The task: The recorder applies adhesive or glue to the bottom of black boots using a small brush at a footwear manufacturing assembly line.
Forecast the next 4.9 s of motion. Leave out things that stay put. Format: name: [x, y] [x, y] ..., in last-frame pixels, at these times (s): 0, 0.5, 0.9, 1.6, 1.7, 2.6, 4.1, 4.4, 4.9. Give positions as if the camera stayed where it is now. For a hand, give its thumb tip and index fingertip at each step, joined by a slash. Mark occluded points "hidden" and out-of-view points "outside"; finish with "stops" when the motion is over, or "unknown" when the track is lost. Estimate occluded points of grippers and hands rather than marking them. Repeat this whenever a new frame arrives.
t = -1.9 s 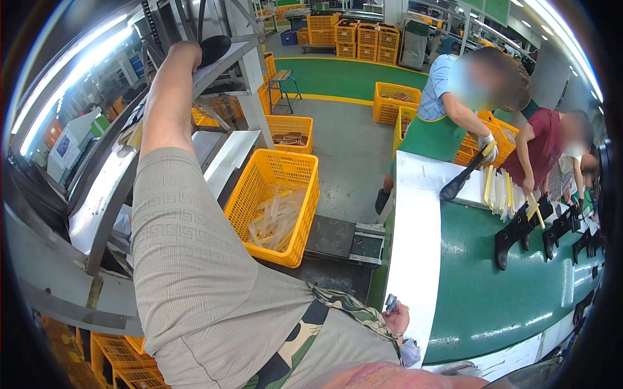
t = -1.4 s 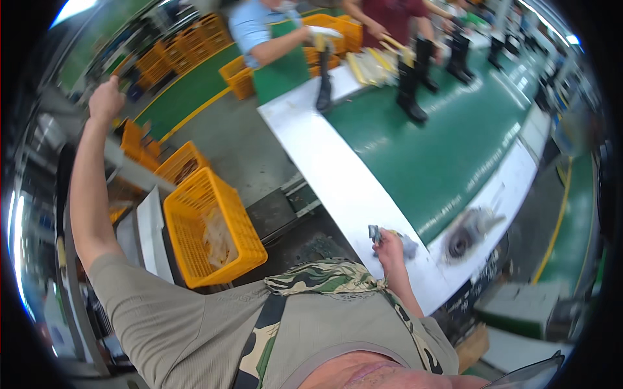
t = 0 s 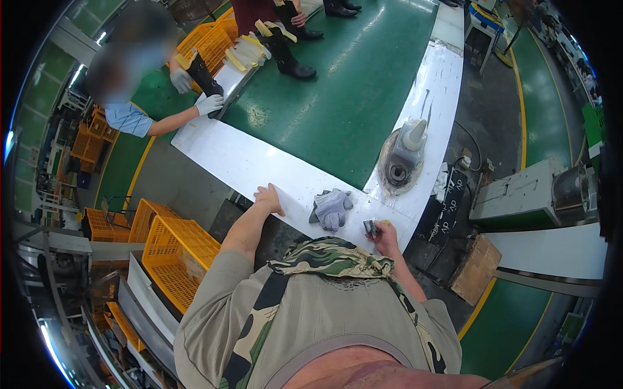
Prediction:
black quilted boot with yellow insert: [206, 83] [206, 83] [206, 83] [206, 83] [206, 83] [206, 83] [312, 114] [307, 124] [286, 134]
small yellow-handled glue brush: [375, 227] [372, 228] [372, 227] [371, 228] [371, 228] [370, 227] [375, 234] [383, 218] [362, 124]
left hand: [283, 216]/[267, 185] [282, 216]/[266, 183] [282, 216]/[266, 184] [280, 216]/[265, 184] [280, 216]/[265, 184] [278, 215]/[265, 186] [322, 128]/[323, 126] [311, 123]/[313, 107] [296, 137]/[310, 120]
right hand: [376, 222]/[378, 224] [375, 222]/[377, 223] [375, 222]/[376, 224] [373, 222]/[375, 224] [373, 223]/[375, 224] [372, 223]/[374, 224] [380, 232]/[381, 236] [389, 215]/[389, 218] [360, 121]/[367, 121]

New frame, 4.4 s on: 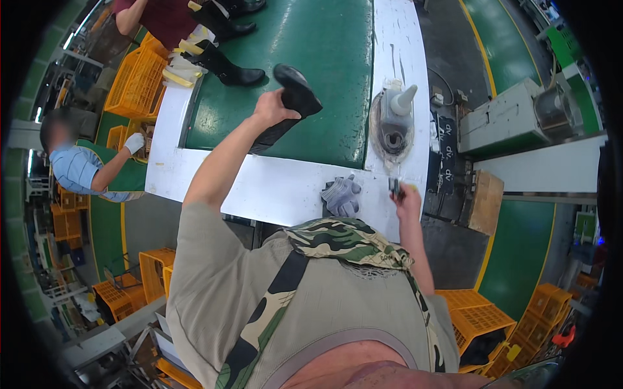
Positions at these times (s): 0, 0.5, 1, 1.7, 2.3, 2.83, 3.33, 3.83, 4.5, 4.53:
black quilted boot with yellow insert: [283, 117] [283, 156] [295, 174] [306, 222] [321, 276] [340, 257] [352, 242] [354, 228] [340, 233] [340, 233]
small yellow-handled glue brush: [396, 188] [367, 110] [358, 136] [337, 140] [320, 157] [332, 162] [347, 188] [360, 209] [363, 203] [362, 203]
left hand: [294, 117]/[289, 99] [304, 149]/[310, 122] [311, 162]/[304, 138] [307, 209]/[302, 187] [312, 257]/[321, 219] [317, 252]/[324, 201] [319, 239]/[327, 198] [321, 228]/[331, 195] [319, 217]/[326, 204] [319, 219]/[326, 205]
right hand: [401, 183]/[402, 185] [365, 108]/[371, 105] [356, 134]/[363, 133] [331, 143]/[343, 137] [320, 162]/[331, 155] [330, 172]/[338, 165] [345, 195]/[352, 189] [360, 215]/[367, 207] [361, 206]/[368, 200] [360, 207]/[367, 201]

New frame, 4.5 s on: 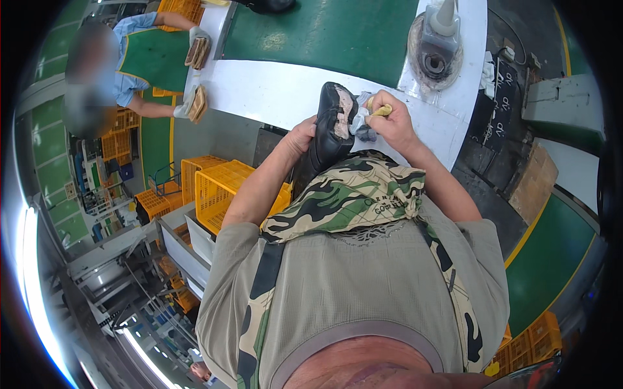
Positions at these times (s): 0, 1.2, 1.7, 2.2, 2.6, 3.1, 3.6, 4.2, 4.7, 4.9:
black quilted boot with yellow insert: [327, 141] [265, 186] [134, 320] [179, 300] [162, 305] stops
small yellow-handled glue brush: [370, 116] [375, 106] [316, 113] [313, 121] [329, 123] [389, 115] [430, 129] stops
left hand: [325, 128]/[343, 116] [245, 172]/[255, 157] [153, 270]/[152, 263] [215, 291]/[216, 293] [155, 267]/[162, 262] [265, 120]/[256, 115] [316, 130]/[290, 104] stops
right hand: [367, 120]/[376, 115] [366, 103]/[374, 102] [311, 112]/[315, 107] [308, 122]/[312, 117] [326, 120]/[331, 117] [385, 109]/[391, 111] [431, 122]/[435, 126] stops

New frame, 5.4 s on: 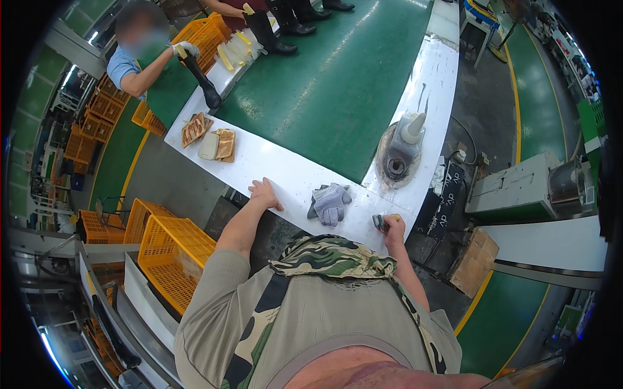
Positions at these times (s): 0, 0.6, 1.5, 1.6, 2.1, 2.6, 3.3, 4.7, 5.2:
small yellow-handled glue brush: [383, 221] [382, 221] [383, 221] [383, 221] [384, 221] [383, 222] [406, 198] [399, 163] [399, 163]
right hand: [385, 216]/[388, 218] [385, 216]/[388, 219] [386, 216]/[388, 219] [386, 216]/[388, 218] [386, 216]/[388, 218] [386, 216]/[388, 218] [407, 195]/[409, 197] [404, 192]/[405, 191] [388, 218]/[388, 219]

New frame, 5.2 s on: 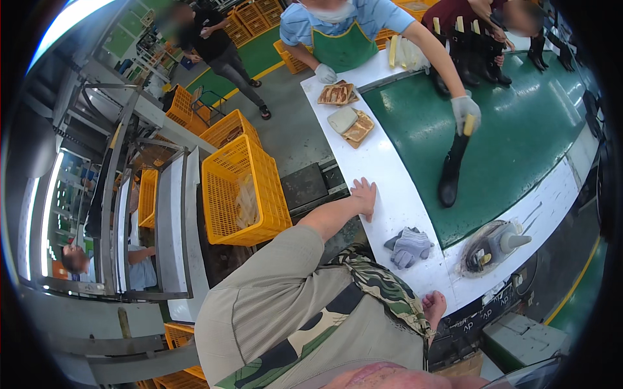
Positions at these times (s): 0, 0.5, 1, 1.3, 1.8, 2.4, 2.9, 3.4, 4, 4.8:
black quilted boot with buckles: [453, 165] [453, 165] [453, 165] [453, 160] [450, 158] [434, 163] [420, 191] [418, 188] [420, 184] [427, 178]
small yellow-handled glue brush: [482, 258] [482, 258] [482, 258] [482, 258] [482, 258] [482, 259] [479, 261] [469, 266] [477, 272] [462, 283]
left hand: [367, 220]/[372, 182] [367, 222]/[371, 183] [400, 204]/[416, 186] [443, 190]/[451, 189] [444, 179]/[446, 178] [438, 170]/[442, 160] [413, 199]/[421, 191] [415, 197]/[420, 188] [420, 193]/[431, 185] [421, 195]/[441, 179]
right hand: [437, 291]/[436, 292] [435, 292]/[433, 294] [435, 295]/[428, 298] [434, 296]/[427, 300] [430, 295]/[424, 299] [481, 269]/[488, 266] [480, 266]/[482, 266] [470, 269]/[472, 269] [474, 272]/[476, 274] [464, 280]/[465, 282]

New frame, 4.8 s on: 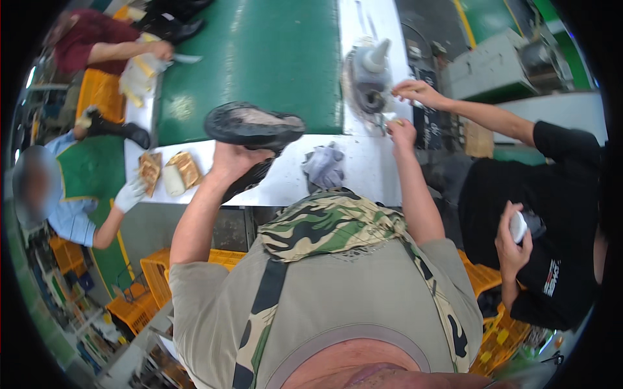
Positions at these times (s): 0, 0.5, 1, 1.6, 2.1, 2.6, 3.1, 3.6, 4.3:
black quilted boot with buckles: [251, 148] [242, 139] [237, 135] [244, 119] [258, 160] [272, 203] [281, 209] stops
small yellow-handled glue brush: [387, 124] [321, 86] [305, 85] [282, 75] [269, 56] [281, 84] [285, 111] [305, 159] [320, 184]
left hand: [270, 154]/[262, 123] [263, 139]/[249, 107] [253, 127]/[245, 100] [266, 118]/[261, 96] [266, 165]/[279, 137] [283, 200]/[294, 165] [284, 204]/[297, 165] [281, 205]/[292, 161] [278, 196]/[293, 168]
right hand: [385, 122]/[389, 121] [317, 91]/[327, 86] [296, 87]/[307, 80] [269, 82]/[279, 70] [260, 66]/[269, 53] [276, 92]/[284, 82] [287, 122]/[292, 112] [307, 171]/[312, 162] [325, 191]/[330, 182]

